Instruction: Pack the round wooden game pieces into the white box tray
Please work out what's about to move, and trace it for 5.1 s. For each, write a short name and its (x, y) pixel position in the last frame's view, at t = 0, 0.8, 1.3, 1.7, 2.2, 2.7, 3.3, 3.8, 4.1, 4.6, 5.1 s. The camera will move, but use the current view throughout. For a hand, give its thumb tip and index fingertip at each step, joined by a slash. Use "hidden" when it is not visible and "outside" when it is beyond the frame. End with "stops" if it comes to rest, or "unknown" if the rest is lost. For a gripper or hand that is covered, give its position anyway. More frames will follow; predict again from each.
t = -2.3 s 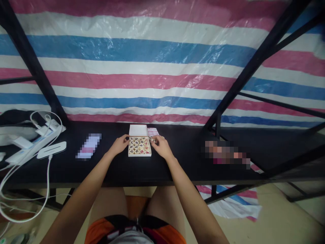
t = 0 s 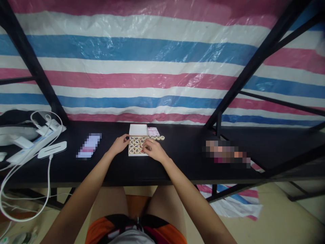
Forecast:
round wooden game piece: (144, 148) (158, 141) (156, 140) hidden hidden hidden (156, 141) stops
round wooden game piece: hidden hidden hidden hidden (143, 145) (153, 141) (161, 140) stops
right hand: (145, 147)/(143, 147) (158, 141)/(157, 142) (158, 140)/(155, 140) (141, 148)/(140, 144) (143, 147)/(142, 148) (153, 141)/(150, 139) (160, 142)/(159, 140) (161, 143)/(156, 140) (166, 140)/(164, 138) (154, 141)/(152, 139) (141, 146)/(139, 142)

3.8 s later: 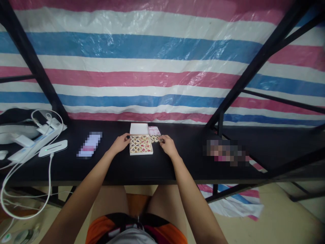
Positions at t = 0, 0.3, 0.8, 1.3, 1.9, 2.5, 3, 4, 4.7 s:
round wooden game piece: hidden hidden hidden (143, 140) (157, 135) (166, 137) stops
right hand: (162, 143)/(157, 139) (167, 139)/(165, 137) (155, 140)/(153, 138) (142, 145)/(139, 141) (156, 136)/(155, 133) (168, 137)/(166, 133) (165, 137)/(164, 134) stops

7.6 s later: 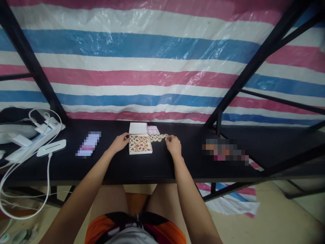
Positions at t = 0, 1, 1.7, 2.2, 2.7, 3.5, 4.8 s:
round wooden game piece: hidden hidden (136, 147) (140, 145) (174, 140) (168, 139) (168, 140)
right hand: (168, 140)/(167, 138) (143, 147)/(140, 147) (137, 154)/(137, 152) (144, 146)/(139, 143) (174, 140)/(174, 138) (168, 140)/(167, 138) (133, 159)/(131, 153)

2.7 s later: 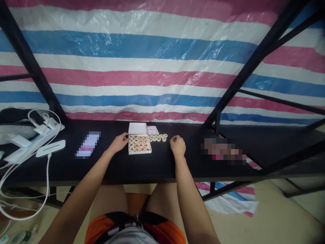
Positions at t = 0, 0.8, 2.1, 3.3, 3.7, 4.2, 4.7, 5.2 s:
round wooden game piece: (174, 140) (167, 139) stops
round wooden game piece: hidden hidden (134, 149) (152, 143) stops
round wooden game piece: hidden hidden hidden hidden hidden hidden (135, 147) (159, 141)
right hand: (174, 140)/(173, 138) (167, 140)/(167, 138) (132, 159)/(130, 153) (152, 143)/(152, 142) (138, 151)/(137, 148) (132, 158)/(131, 150) (135, 151)/(134, 147) (160, 140)/(158, 140)

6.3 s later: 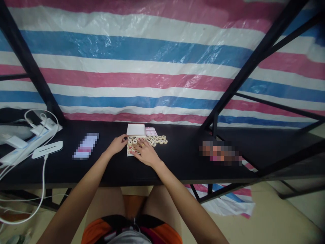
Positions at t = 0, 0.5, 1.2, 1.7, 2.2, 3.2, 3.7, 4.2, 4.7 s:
round wooden game piece: hidden (133, 145) (159, 146) stops
round wooden game piece: hidden hidden hidden hidden (130, 140) (166, 145) (165, 144) stops
right hand: (133, 153)/(133, 145) (132, 151)/(132, 143) (157, 150)/(158, 143) (155, 148)/(156, 142) (130, 144)/(129, 141) (165, 147)/(165, 147) (165, 148)/(164, 146) (153, 144)/(149, 141) (137, 139)/(136, 137)

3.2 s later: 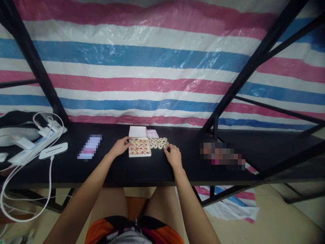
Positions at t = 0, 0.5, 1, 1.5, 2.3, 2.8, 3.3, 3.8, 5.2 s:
round wooden game piece: hidden hidden hidden (138, 140) (169, 147) (169, 146) (170, 143) stops
round wooden game piece: hidden hidden hidden hidden hidden hidden (138, 147) (140, 146) (158, 144)
left hand: (131, 143)/(132, 140) (131, 143)/(132, 139) (131, 143)/(132, 139) (130, 143)/(132, 139) (131, 143)/(131, 139) (133, 143)/(133, 140) (140, 149)/(140, 146) (140, 147)/(141, 146) (132, 145)/(132, 142)
right hand: (165, 149)/(166, 149) (166, 149)/(164, 147) (154, 146)/(150, 143) (139, 141)/(138, 139) (169, 148)/(168, 145) (169, 146)/(168, 144) (141, 151)/(137, 147) (142, 149)/(140, 149) (160, 145)/(155, 144)

